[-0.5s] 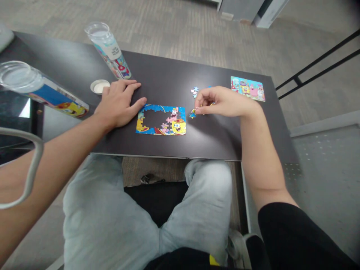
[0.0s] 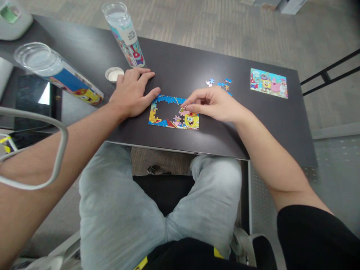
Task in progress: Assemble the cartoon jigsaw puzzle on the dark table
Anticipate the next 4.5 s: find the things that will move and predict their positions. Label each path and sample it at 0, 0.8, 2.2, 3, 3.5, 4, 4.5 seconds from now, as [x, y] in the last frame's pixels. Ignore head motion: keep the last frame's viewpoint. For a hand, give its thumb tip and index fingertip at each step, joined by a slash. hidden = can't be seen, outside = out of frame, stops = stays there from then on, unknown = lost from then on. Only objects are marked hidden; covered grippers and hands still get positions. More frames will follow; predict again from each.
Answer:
pink and yellow jigsaw piece: [182, 110] [180, 118] stops
pale pink jigsaw piece: [209, 83] [209, 83] [209, 83] [209, 83] [207, 85] [191, 91] [175, 112]
right hand: [178, 111]/[181, 110] [179, 119]/[180, 118] [223, 83]/[222, 81] [207, 88]/[207, 85] [208, 89]/[208, 87] [189, 93]/[192, 87] [172, 114]/[175, 111]

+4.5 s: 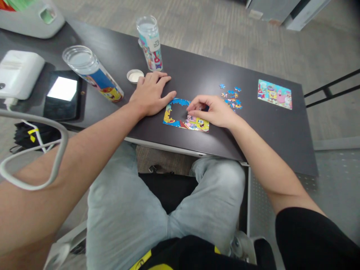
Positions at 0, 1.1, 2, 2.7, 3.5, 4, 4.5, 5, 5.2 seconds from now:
orange, pink and blue jigsaw piece: hidden hidden hidden hidden [222, 94] [223, 95] [190, 100] [196, 105] [208, 95]
left hand: [175, 93]/[173, 80] [175, 92]/[174, 78] [172, 86]/[166, 77] [168, 80]/[166, 78] [208, 65]/[192, 72] [207, 65]/[194, 76] [207, 63]/[194, 77] stops
right hand: [186, 116]/[187, 113] [236, 74]/[235, 72] [231, 97]/[234, 94] [233, 89]/[232, 86] [222, 96]/[223, 89] [219, 98]/[222, 96] [187, 98]/[189, 96] [193, 102]/[196, 99] [202, 92]/[207, 88]

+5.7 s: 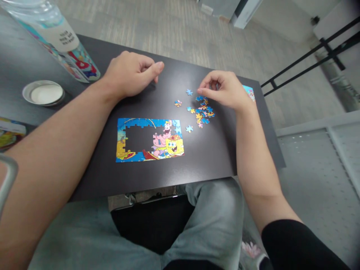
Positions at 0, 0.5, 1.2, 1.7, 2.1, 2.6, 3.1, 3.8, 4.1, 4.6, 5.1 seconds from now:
blue jigsaw piece: [200, 98] [200, 98] [200, 98] [205, 94] [205, 94] [204, 93] [177, 121] [174, 132] [174, 131] stops
left hand: [162, 67]/[156, 83] [159, 69]/[154, 82] [158, 67]/[153, 82] [157, 64]/[153, 80] [158, 62]/[152, 81] [158, 62]/[155, 82] [161, 60]/[159, 83] [162, 60]/[159, 80] [162, 58]/[159, 80] [162, 60]/[158, 81] [160, 63]/[153, 82]
right hand: [191, 92]/[199, 92] [204, 96]/[204, 93] [205, 101]/[206, 93] [205, 101]/[205, 96] [206, 99]/[208, 95] [198, 100]/[197, 93] [175, 124]/[168, 116] [172, 135]/[170, 132] [174, 132]/[169, 130] [201, 90]/[204, 91] [201, 106]/[204, 101]

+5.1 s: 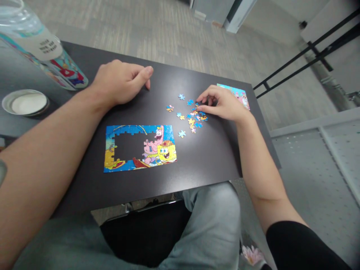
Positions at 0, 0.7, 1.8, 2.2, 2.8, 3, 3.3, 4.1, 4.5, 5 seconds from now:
blue and yellow patterned jigsaw piece: [197, 104] [201, 107] [191, 110] [194, 108] [193, 109] [194, 109] [194, 109] [194, 109] hidden hidden
left hand: [150, 69]/[145, 87] [151, 71]/[148, 89] [151, 71]/[148, 88] [151, 72]/[147, 87] [152, 74]/[147, 87] [152, 75]/[147, 86] [152, 76]/[146, 86] [153, 78]/[145, 86] stops
right hand: [195, 111]/[198, 105] [196, 107]/[202, 103] [189, 116]/[191, 110] [194, 109]/[197, 106] [192, 111]/[192, 108] [194, 109]/[195, 106] [195, 108]/[197, 104] [193, 109]/[190, 100] [184, 111]/[178, 100] [171, 115]/[169, 108]

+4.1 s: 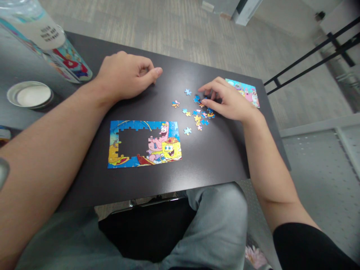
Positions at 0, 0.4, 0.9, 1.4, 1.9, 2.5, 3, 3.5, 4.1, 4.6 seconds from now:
orange, pink and blue jigsaw piece: [175, 104] [175, 104] [175, 105] [177, 110] [169, 116] [174, 109] [167, 123] [128, 148] [132, 160] [135, 161]
left hand: [158, 71]/[150, 80] [159, 70]/[150, 82] [159, 71]/[153, 82] [160, 72]/[158, 84] [161, 71]/[157, 83] [160, 70]/[157, 85] [162, 70]/[159, 84] [163, 70]/[160, 84] [164, 70]/[159, 79] [164, 67]/[163, 80]
right hand: [199, 105]/[196, 95] [190, 107]/[183, 95] [176, 111]/[174, 104] [173, 116]/[177, 110] [168, 116]/[170, 112] [173, 116]/[175, 106] [166, 129]/[171, 119] [134, 148]/[137, 142] [135, 158]/[139, 153] [137, 161]/[142, 156]

